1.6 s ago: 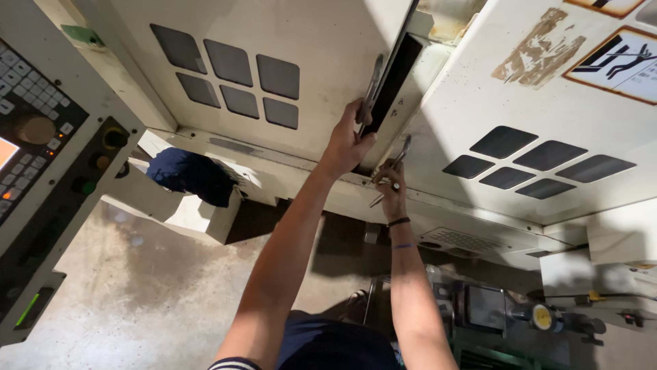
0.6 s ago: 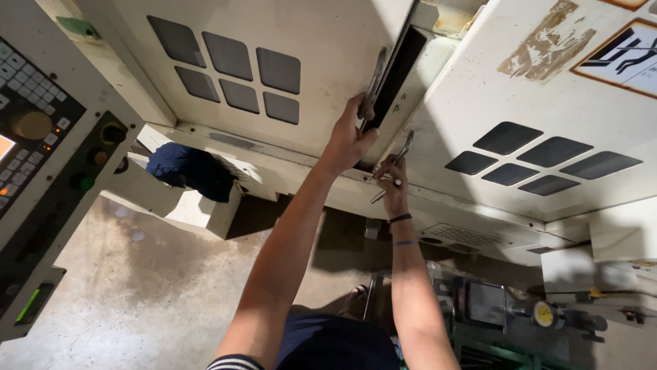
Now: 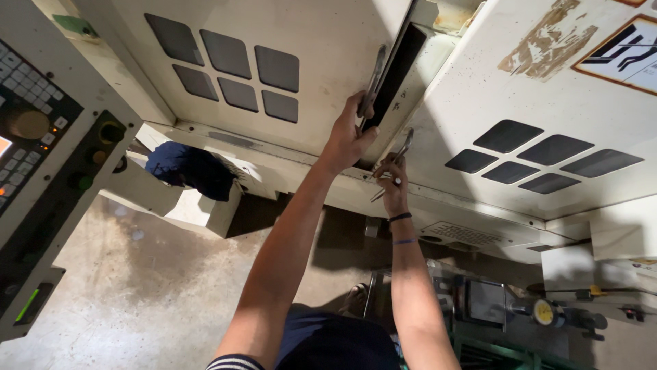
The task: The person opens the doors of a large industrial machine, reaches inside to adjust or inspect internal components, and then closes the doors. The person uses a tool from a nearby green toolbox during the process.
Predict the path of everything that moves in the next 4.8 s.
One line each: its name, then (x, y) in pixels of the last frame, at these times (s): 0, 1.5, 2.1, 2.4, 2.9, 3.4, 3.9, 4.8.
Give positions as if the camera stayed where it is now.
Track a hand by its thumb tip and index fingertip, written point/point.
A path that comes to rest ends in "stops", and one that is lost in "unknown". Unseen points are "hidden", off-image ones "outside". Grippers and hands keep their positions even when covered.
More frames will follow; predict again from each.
cream sliding machine door with windows and handle: (277, 48) (282, 51) (273, 48) (259, 44) (251, 40) (253, 41) (256, 41) (262, 38)
cream sliding machine door with tape residue: (525, 113) (526, 119) (554, 125) (582, 134) (596, 139) stops
small steel shafts: (383, 189) (389, 192) (408, 195) (422, 199) (432, 200) (432, 201) (432, 199) (424, 194)
left hand: (375, 131)/(365, 92) (372, 134)/(371, 98) (363, 126)/(358, 88) (352, 121)/(345, 84) (349, 118)/(338, 81) (349, 119)/(338, 83) (351, 119)/(339, 83) (356, 128)/(344, 86)
right hand: (379, 182)/(382, 178) (387, 180)/(387, 180) (407, 188)/(402, 174) (427, 189)/(427, 175) (436, 195)/(435, 186) (436, 196)/(434, 189) (439, 193)/(438, 184) (433, 188)/(433, 179)

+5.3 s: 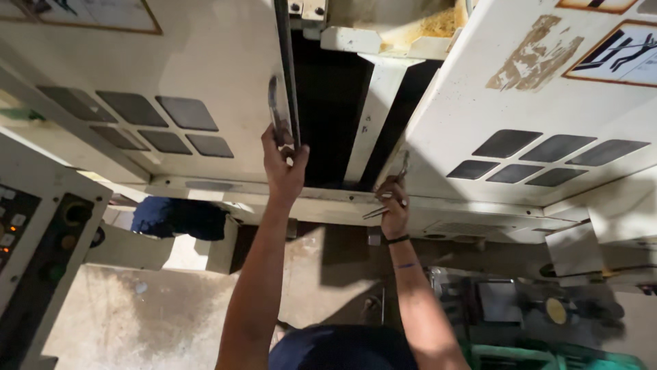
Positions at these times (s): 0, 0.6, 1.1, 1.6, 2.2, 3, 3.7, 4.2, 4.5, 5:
cream sliding machine door with windows and handle: (181, 98) (178, 97) (184, 103) (205, 105) stops
cream sliding machine door with tape residue: (523, 121) (507, 121) (481, 118) (474, 114) (467, 110) (472, 115) stops
small steel shafts: (380, 209) (371, 201) (354, 210) (352, 211) (351, 211) (351, 218) stops
left hand: (304, 149)/(280, 123) (306, 146)/(280, 123) (311, 149)/(283, 125) (326, 166)/(308, 129) stops
right hand: (387, 204)/(384, 199) (363, 204)/(364, 194) (345, 203)/(345, 194) (347, 203)/(347, 200) (345, 198)/(343, 194) (343, 206)/(346, 206) (345, 208)/(344, 191) (345, 206)/(343, 195) stops

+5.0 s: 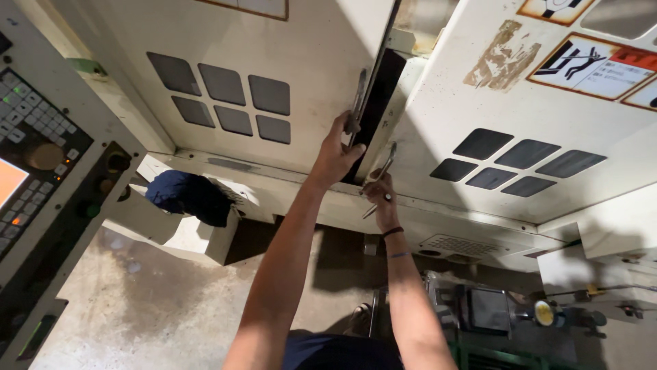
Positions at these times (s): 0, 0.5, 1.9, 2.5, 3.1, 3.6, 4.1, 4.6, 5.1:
cream sliding machine door with windows and handle: (269, 77) (267, 75) (248, 72) stops
cream sliding machine door with tape residue: (497, 121) (499, 126) (535, 136) stops
small steel shafts: (374, 206) (381, 205) (398, 211) stops
left hand: (361, 148)/(351, 112) (354, 143)/(352, 113) (344, 138)/(335, 110) stops
right hand: (371, 194)/(368, 186) (374, 194)/(374, 192) (398, 200)/(397, 201) stops

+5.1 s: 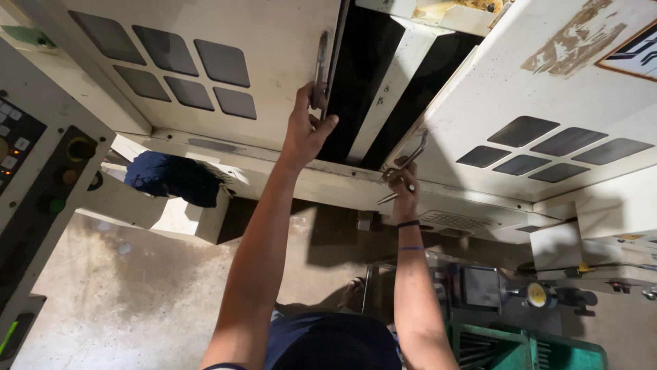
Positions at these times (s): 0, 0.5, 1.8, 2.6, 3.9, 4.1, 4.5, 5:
cream sliding machine door with windows and handle: (219, 43) (219, 44) (222, 42) (228, 39) (223, 35) (226, 32) (228, 33) (237, 33)
cream sliding machine door with tape residue: (542, 110) (543, 110) (549, 114) (550, 118) (548, 117) (550, 112) (552, 110) (563, 123)
left hand: (335, 118)/(322, 84) (335, 119)/(321, 84) (338, 121)/(324, 84) (339, 118)/(324, 84) (339, 118)/(327, 84) (339, 117)/(329, 78) (338, 118)/(332, 79) (348, 119)/(340, 86)
right hand: (393, 183)/(393, 184) (395, 183)/(394, 184) (397, 184)/(395, 185) (400, 180)/(399, 173) (398, 178)/(399, 171) (403, 173)/(408, 159) (395, 175)/(395, 178) (401, 175)/(400, 181)

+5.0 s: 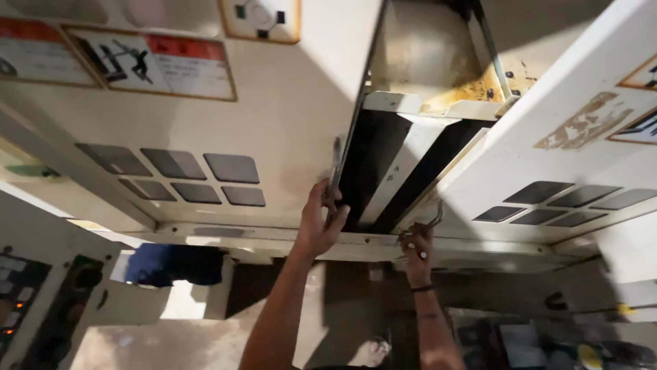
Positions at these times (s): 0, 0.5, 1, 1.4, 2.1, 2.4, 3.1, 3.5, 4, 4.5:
cream sliding machine door with windows and handle: (229, 153) (235, 156) (245, 153) (243, 155) (237, 161) (234, 161) (237, 164) stops
cream sliding machine door with tape residue: (556, 174) (554, 166) (557, 166) (560, 159) (553, 164) (548, 162) (561, 168) (555, 166) stops
small steel shafts: (409, 253) (422, 249) (429, 248) (428, 246) (419, 255) stops
right hand: (408, 242)/(409, 248) (415, 248)/(414, 245) (419, 244)/(421, 247) (417, 243)/(421, 245) (415, 247)/(414, 251) (413, 246)/(411, 240) (431, 240)/(423, 243) (427, 242)/(414, 242) stops

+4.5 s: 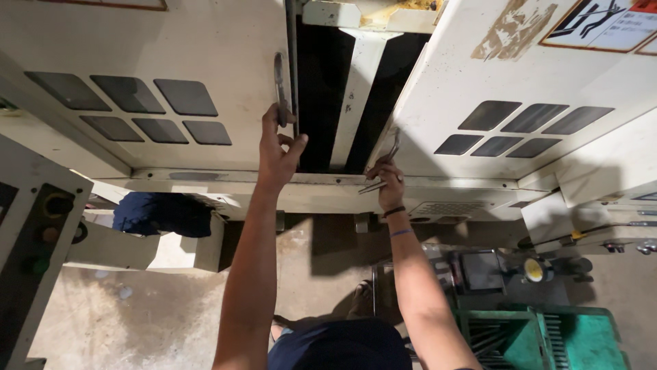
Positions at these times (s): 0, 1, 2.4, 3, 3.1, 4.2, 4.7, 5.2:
cream sliding machine door with windows and handle: (179, 79) (178, 80) (147, 80) (68, 85) (54, 84) outside outside outside
cream sliding machine door with tape residue: (503, 92) (505, 91) (533, 101) (552, 102) (555, 102) hidden hidden hidden
small steel shafts: (375, 185) (374, 185) (400, 192) (417, 192) (418, 193) (335, 243) (244, 186) (213, 48)
left hand: (304, 137)/(283, 103) (303, 136)/(282, 103) (273, 127)/(261, 112) (205, 125)/(184, 109) (193, 127)/(171, 110) (23, 97)/outside (25, 102)/(4, 97) (56, 107)/(30, 110)
right hand: (384, 173)/(376, 171) (383, 172)/(375, 173) (406, 179)/(400, 164) (429, 179)/(415, 179) (429, 179)/(417, 178) (334, 239)/(333, 233) (247, 192)/(243, 184) (233, 67)/(228, 68)

